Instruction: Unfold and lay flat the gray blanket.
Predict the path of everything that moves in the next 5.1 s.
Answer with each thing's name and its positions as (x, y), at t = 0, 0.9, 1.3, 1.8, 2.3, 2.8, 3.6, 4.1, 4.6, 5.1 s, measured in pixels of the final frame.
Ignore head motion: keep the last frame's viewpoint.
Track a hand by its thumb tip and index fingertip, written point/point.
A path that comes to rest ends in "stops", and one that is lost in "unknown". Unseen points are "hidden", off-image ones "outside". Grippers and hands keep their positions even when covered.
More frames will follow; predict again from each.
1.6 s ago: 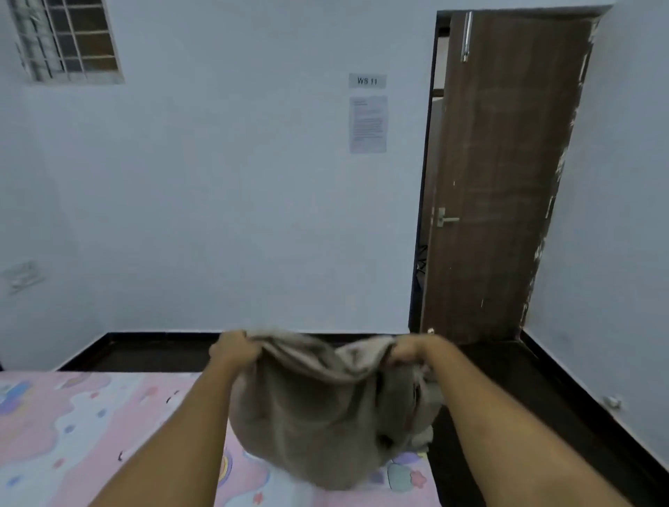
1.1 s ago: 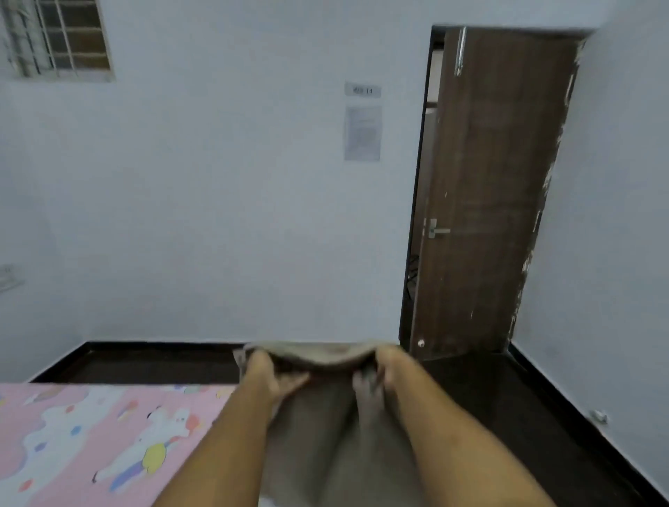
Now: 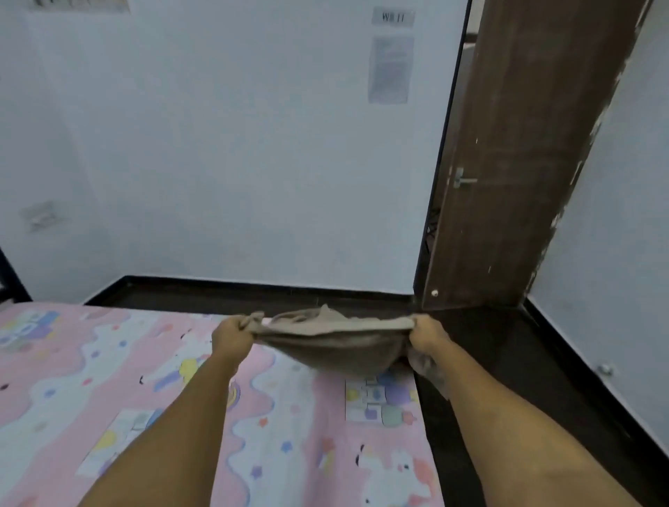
gray striped blanket: (334, 340) (301, 440) outside outside outside outside outside (316, 469) stops
left hand: (256, 326)/(258, 329) outside outside outside outside unknown
right hand: (415, 328)/(402, 320) outside outside outside outside unknown

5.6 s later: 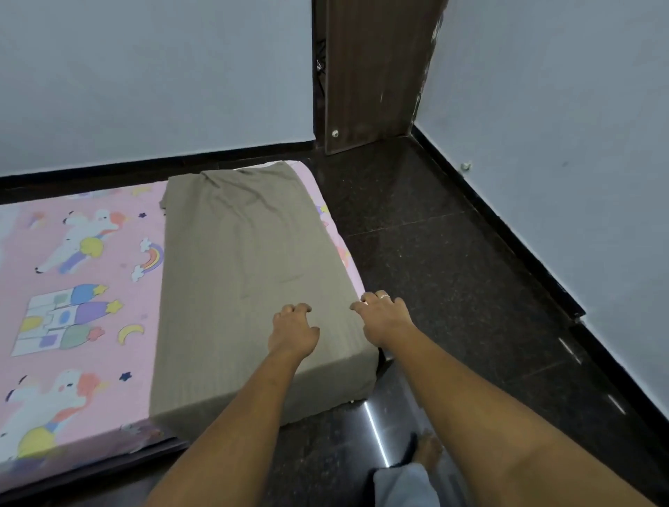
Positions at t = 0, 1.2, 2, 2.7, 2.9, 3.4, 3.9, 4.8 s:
gray striped blanket: (251, 287) (251, 287) (251, 287) (251, 287) (251, 287) (254, 267) (249, 246) (254, 199)
left hand: (313, 324)/(307, 304) (323, 160)/(309, 163) (296, 132)/(288, 142) (263, 155)/(266, 164) (264, 160)/(280, 175) (265, 168)/(270, 172) (281, 152)/(284, 160) (288, 138)/(293, 140)
right hand: (371, 318)/(353, 300) (351, 135)/(336, 132) (302, 100)/(288, 102) (229, 122)/(221, 132) (220, 145)/(213, 156) (210, 170)/(193, 179) (209, 162)/(207, 166) (224, 146)/(221, 158)

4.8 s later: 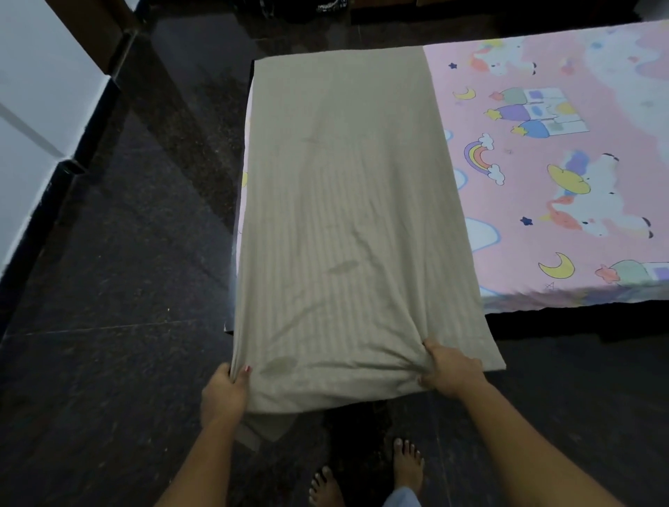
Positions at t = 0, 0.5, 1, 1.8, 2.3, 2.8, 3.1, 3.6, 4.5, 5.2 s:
gray striped blanket: (350, 225) (348, 187) (350, 196) (364, 205) (367, 210) (376, 203) (370, 196) (371, 199) (355, 189) (354, 188)
left hand: (246, 366)/(238, 373) (297, 358)/(275, 345) (406, 336)/(396, 318) (482, 362)/(473, 357) (455, 332)/(455, 330) (413, 313)/(412, 307) (381, 295)/(377, 289) (296, 292)/(270, 292) (275, 311)/(269, 297) (372, 279)/(357, 253)
right hand: (417, 377)/(421, 343) (467, 319)/(497, 303) (440, 330)/(440, 316) (481, 367)/(502, 353) (491, 288)/(485, 292) (505, 270)/(518, 282) (523, 281)/(532, 287) (362, 288)/(370, 261) (364, 269)/(379, 253) (495, 255)/(514, 255)

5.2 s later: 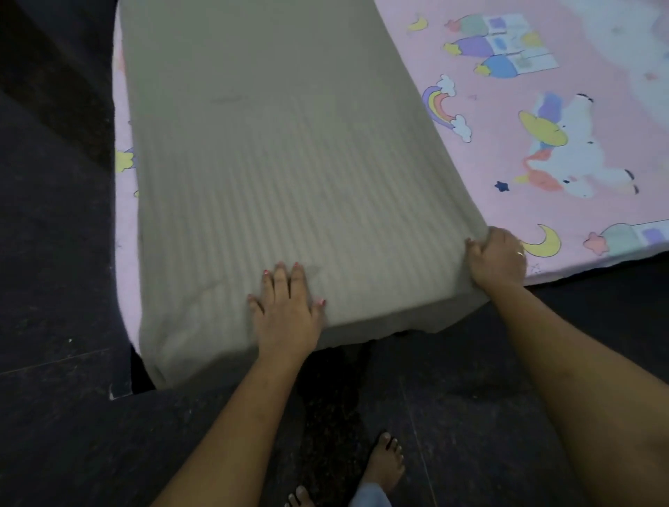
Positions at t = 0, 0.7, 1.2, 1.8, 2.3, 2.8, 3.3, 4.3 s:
gray striped blanket: (282, 162) (301, 164) (315, 165) (291, 161) (291, 161) (291, 161) (291, 161) (293, 155)
left hand: (319, 293)/(295, 258) (467, 273)/(440, 226) (514, 297)/(506, 240) (445, 267)/(439, 240) (280, 303)/(254, 280) (161, 339)/(153, 309) (124, 249)/(116, 214) (138, 81)/(146, 75)
right hand: (472, 237)/(492, 233) (486, 242)/(493, 245) (509, 289)/(511, 292) (540, 257)/(534, 258) (397, 262)/(412, 236) (172, 325)/(193, 290) (235, 228)/(264, 207) (111, 91)/(148, 91)

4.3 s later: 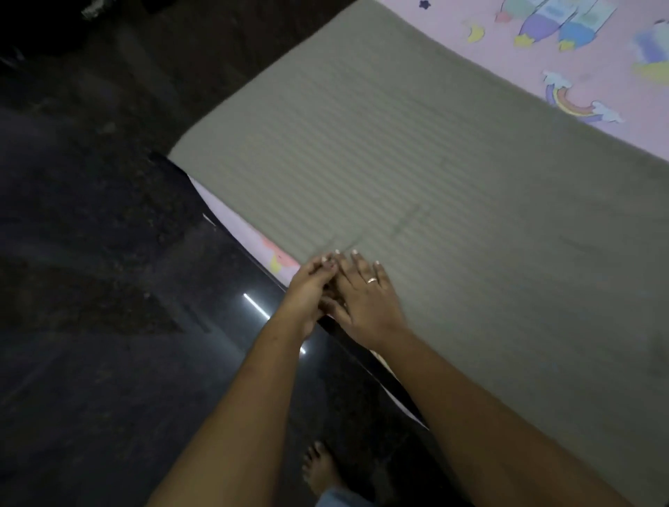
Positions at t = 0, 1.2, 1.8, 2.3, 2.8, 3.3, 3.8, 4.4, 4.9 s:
gray striped blanket: (470, 230) (430, 201) stops
left hand: (335, 266)/(337, 253) (178, 138)/(171, 129) (230, 98)/(226, 84) (302, 80)/(303, 56) (373, 75)/(372, 49) (452, 104)/(444, 77) (563, 189)/(566, 148) (568, 181)/(576, 146) (395, 72)/(393, 51)
right hand: (324, 297)/(329, 265) (210, 136)/(228, 117) (328, 84)/(351, 75) (305, 71)/(313, 61) (375, 62)/(380, 43) (506, 110)/(521, 95) (606, 169)/(630, 156) (646, 196)/outside (447, 114)/(476, 104)

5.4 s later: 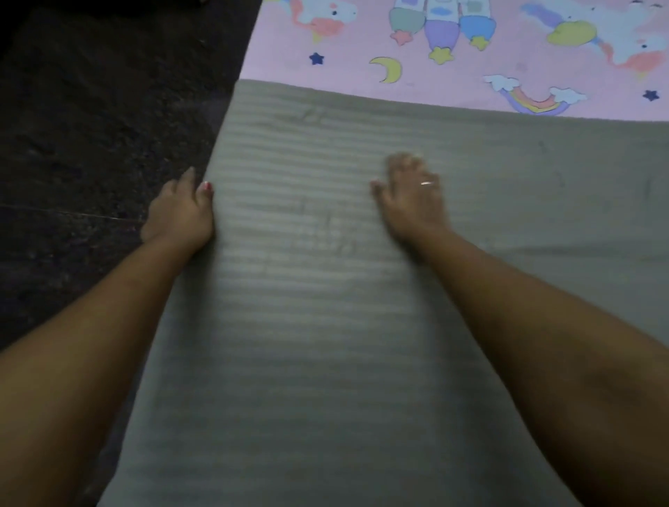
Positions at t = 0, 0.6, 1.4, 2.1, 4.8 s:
left hand: (204, 180)/(185, 170) (183, 243)/(179, 230) (183, 336)/(175, 297) (81, 325)/(94, 305) (386, 342)/(356, 304)
right hand: (374, 183)/(390, 160) (212, 270)/(203, 236) (206, 381)/(197, 333) (106, 398)/(120, 369) (403, 342)/(410, 303)

